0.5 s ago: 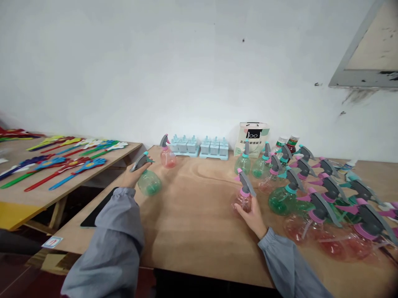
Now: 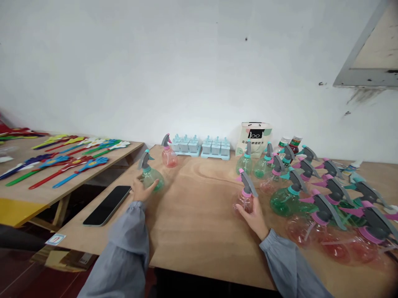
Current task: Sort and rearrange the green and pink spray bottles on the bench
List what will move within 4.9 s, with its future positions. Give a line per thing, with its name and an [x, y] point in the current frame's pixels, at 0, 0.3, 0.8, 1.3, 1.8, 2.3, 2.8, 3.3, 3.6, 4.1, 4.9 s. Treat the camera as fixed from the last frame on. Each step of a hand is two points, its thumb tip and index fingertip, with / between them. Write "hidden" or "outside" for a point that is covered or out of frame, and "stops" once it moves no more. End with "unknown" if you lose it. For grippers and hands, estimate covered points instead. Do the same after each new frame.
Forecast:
green spray bottle with teal and grey trigger: [151, 174] [157, 166] stops
pink spray bottle with pink and grey trigger: [246, 199] [245, 199] [244, 200] [229, 204] [214, 205] [211, 208] [209, 218] [212, 212] [211, 212] [212, 212] [132, 190]
green spray bottle with teal and grey trigger: [246, 161] [246, 161] [246, 161] [246, 161] [247, 163] [243, 172] [248, 196] stops
left hand: [158, 179]/[142, 174] [161, 170]/[147, 164] [161, 169]/[145, 165] [231, 204]/[218, 174] [218, 188]/[219, 179] [211, 188]/[216, 179] [211, 190]/[217, 186] [212, 188]/[217, 184] [214, 189]/[219, 184] [212, 187]/[216, 183] [134, 166]/[129, 172]
right hand: [238, 204]/[244, 195] [238, 204]/[244, 194] [236, 205]/[243, 194] [223, 212]/[230, 194] [240, 165]/[253, 161] [237, 175]/[250, 168] [241, 205]/[254, 191] stops

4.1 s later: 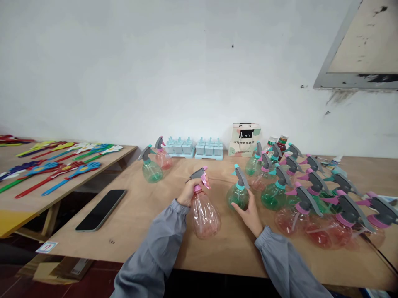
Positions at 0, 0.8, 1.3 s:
pink spray bottle with pink and grey trigger: [204, 209] [126, 192] [135, 182]
left hand: [204, 185]/[208, 182] [127, 169]/[123, 176] [136, 168]/[134, 168]

